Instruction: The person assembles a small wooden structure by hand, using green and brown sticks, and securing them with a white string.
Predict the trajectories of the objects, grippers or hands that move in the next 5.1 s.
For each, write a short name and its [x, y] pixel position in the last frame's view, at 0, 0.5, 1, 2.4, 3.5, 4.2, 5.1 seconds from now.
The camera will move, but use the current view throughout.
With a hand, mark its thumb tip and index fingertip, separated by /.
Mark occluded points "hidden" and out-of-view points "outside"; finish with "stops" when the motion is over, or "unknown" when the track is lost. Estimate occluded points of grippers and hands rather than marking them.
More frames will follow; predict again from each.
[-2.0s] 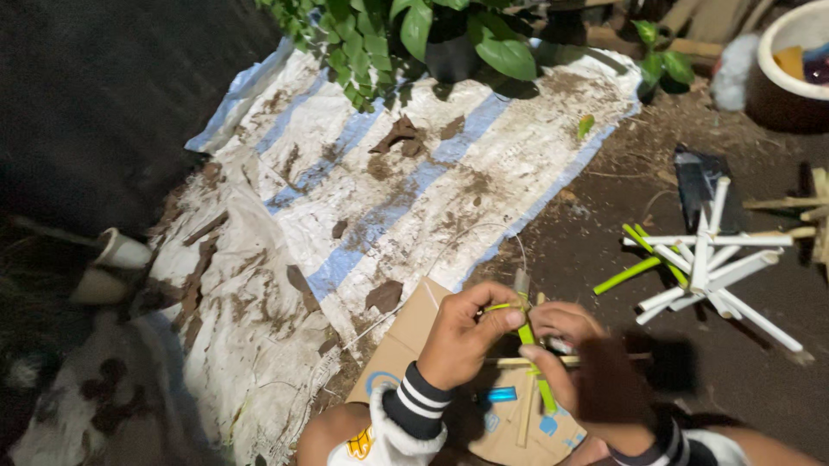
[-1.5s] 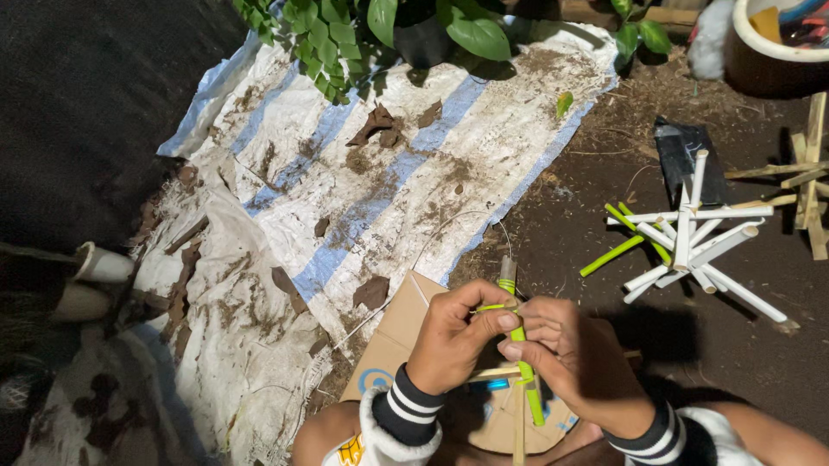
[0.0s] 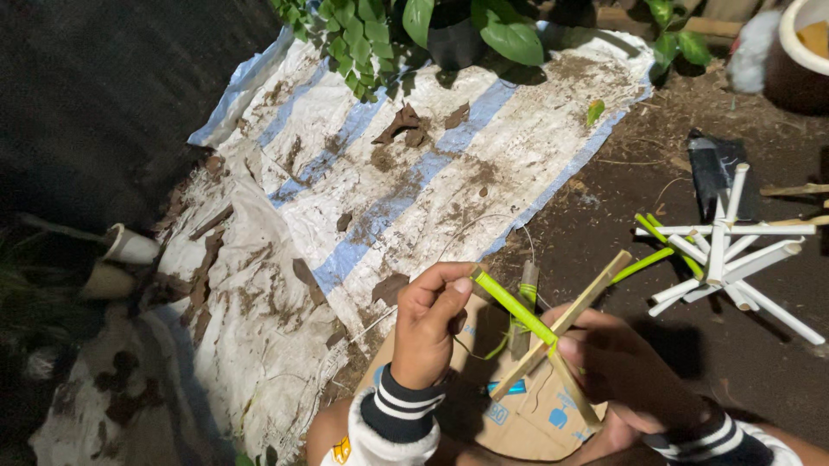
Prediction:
crossed wooden stick frame wrapped in green ribbon: [551, 340] [543, 341] [538, 323] [532, 389] [549, 336] [558, 331] [561, 323]
left hand: [466, 283]/[477, 275] [481, 300]/[481, 277] [495, 276]/[490, 266] [547, 320]/[537, 313] [497, 282]/[493, 268] [478, 291]/[486, 282] [475, 286]/[477, 282]
right hand: [566, 344]/[543, 338] [557, 348]/[538, 327] [545, 337]/[549, 361] [547, 357]/[549, 314] [557, 345]/[532, 325] [575, 328]/[561, 324] [570, 339]/[560, 311]

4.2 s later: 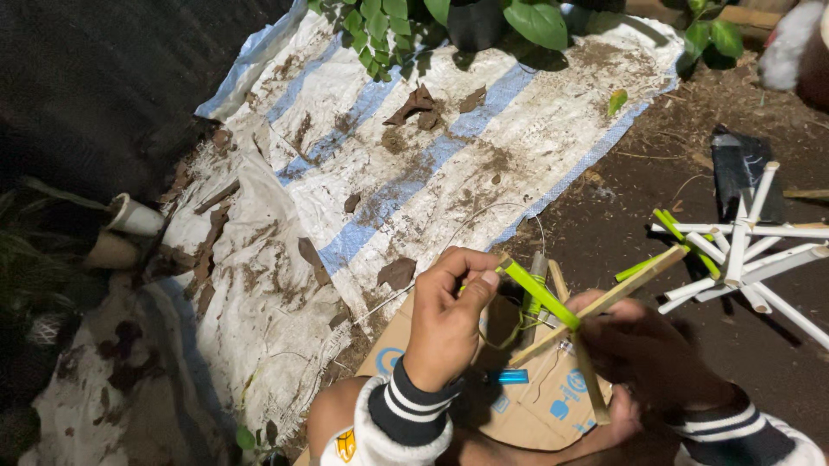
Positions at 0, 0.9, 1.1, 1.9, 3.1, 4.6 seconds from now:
crossed wooden stick frame wrapped in green ribbon: [571, 322] [575, 315] [577, 311] [542, 335] [563, 339] [547, 338]
left hand: [492, 279]/[500, 270] [489, 274]/[490, 270] [488, 275]/[489, 271] [473, 261]/[475, 257] [478, 275]/[481, 277] [479, 264]/[477, 255]
right hand: [587, 320]/[573, 316] [582, 331]/[573, 303] [579, 336]/[568, 302] [573, 330]/[562, 311] [569, 356]/[552, 328] [585, 347]/[542, 309]

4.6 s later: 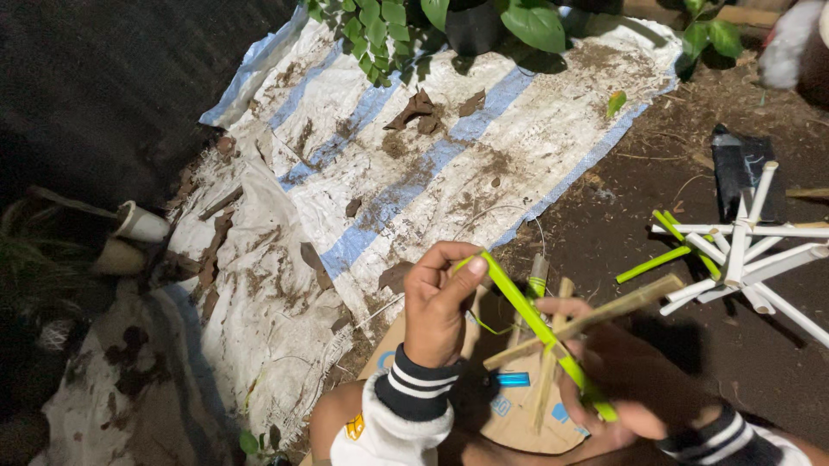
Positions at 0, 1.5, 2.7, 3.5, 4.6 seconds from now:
crossed wooden stick frame wrapped in green ribbon: [549, 340] [575, 325] [502, 358] [407, 362] [393, 403]
left hand: [480, 267]/[479, 257] [489, 272]/[493, 267] [456, 272]/[456, 255] [386, 306]/[382, 298] [395, 342]/[398, 332]
right hand: [587, 349]/[545, 311] [584, 338]/[563, 299] [519, 418]/[506, 396] [557, 350]/[565, 347] [462, 301]/[470, 286]

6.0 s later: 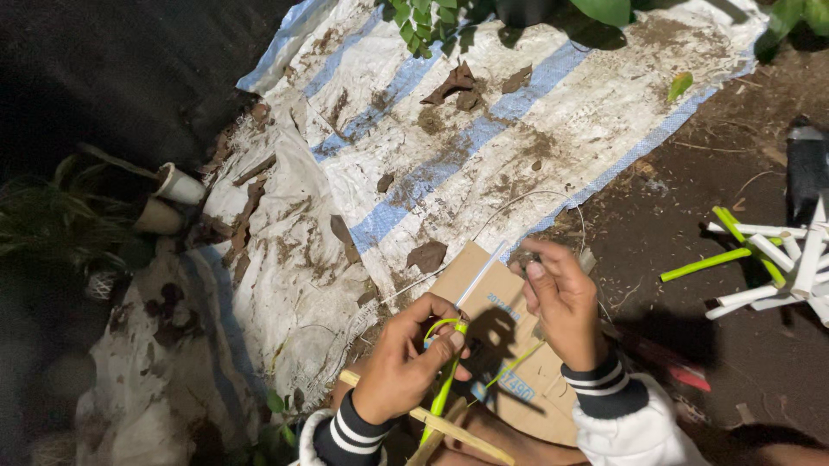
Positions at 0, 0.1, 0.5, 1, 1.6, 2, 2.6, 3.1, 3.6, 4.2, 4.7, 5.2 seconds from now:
crossed wooden stick frame wrapped in green ribbon: [433, 417] [430, 419] [429, 425] [428, 427] [428, 428] [427, 428] [427, 427] [427, 427] [428, 428] [428, 427] [447, 418] [453, 399]
blue lighter: [522, 273] [523, 276] [525, 273] [524, 273] [522, 278] [521, 279] [520, 281] [521, 281] [520, 282] [501, 292] [514, 303] [514, 303]
translucent white glue stick: [481, 274] [481, 275] [483, 282] [481, 284] [479, 289] [478, 289] [477, 290] [479, 290] [478, 291] [479, 286] [500, 277] [569, 330]
left hand: [456, 332]/[462, 328] [457, 335]/[463, 329] [459, 343]/[462, 336] [455, 344]/[457, 338] [454, 346]/[457, 338] [452, 347]/[457, 337] [453, 344]/[455, 338] [453, 344]/[455, 337] [452, 345]/[455, 337] [452, 342]/[454, 336] [476, 340]/[474, 331] [472, 324]/[468, 309]
right hand: [530, 269]/[522, 247] [533, 271]/[525, 251] [532, 267]/[524, 251] [528, 267]/[521, 254] [523, 267]/[523, 262] [522, 268]/[522, 262] [522, 270]/[521, 267] [523, 269]/[521, 265] [523, 270]/[521, 266] [493, 298]/[493, 280] [509, 299]/[489, 274] [547, 326]/[560, 301]

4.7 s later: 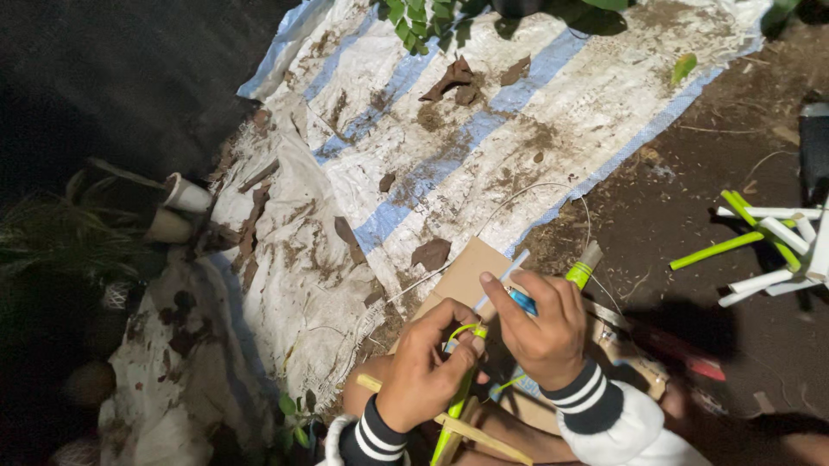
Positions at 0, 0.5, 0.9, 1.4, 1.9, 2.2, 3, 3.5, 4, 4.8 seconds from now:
crossed wooden stick frame wrapped in green ribbon: [452, 422] [454, 404] [455, 409] [455, 428] [455, 439] [453, 439] [456, 440] [456, 445] [429, 419] [449, 365]
translucent white glue stick: [504, 278] [557, 331] [502, 386] [523, 379] [537, 374] [555, 373] [548, 375] [541, 372] [528, 267] [490, 284]
left hand: [480, 343]/[478, 334] [472, 328]/[468, 313] [477, 339]/[475, 313] [477, 340]/[470, 326] [475, 348]/[479, 336] [478, 348]/[480, 338] [472, 353]/[475, 337] [469, 361]/[478, 344] [431, 326]/[430, 318] [424, 282]/[423, 269]
right hand: [513, 301]/[491, 276] [549, 328]/[562, 303] [512, 356]/[527, 358] [531, 365]/[543, 353] [545, 361]/[554, 348] [555, 357]/[541, 341] [556, 354]/[546, 353] [548, 367]/[554, 362] [533, 277]/[533, 257] [524, 382]/[524, 379]

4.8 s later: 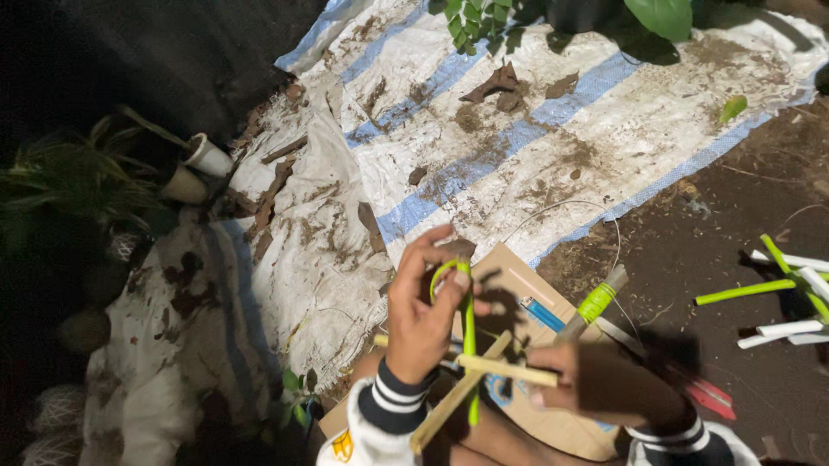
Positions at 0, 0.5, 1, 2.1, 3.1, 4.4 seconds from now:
crossed wooden stick frame wrapped in green ribbon: [469, 362] [547, 361] [612, 385] [610, 377] [614, 355] [594, 361]
left hand: [460, 276]/[461, 263] [500, 282]/[496, 269] [522, 313]/[530, 306] [525, 316]/[526, 314] [523, 314]/[518, 317] [531, 304]/[514, 303]
right hand: [537, 389]/[538, 386] [546, 384]/[531, 370] [647, 412]/[629, 390] [636, 387]/[616, 358] [641, 388]/[639, 353] [611, 379]/[631, 358]

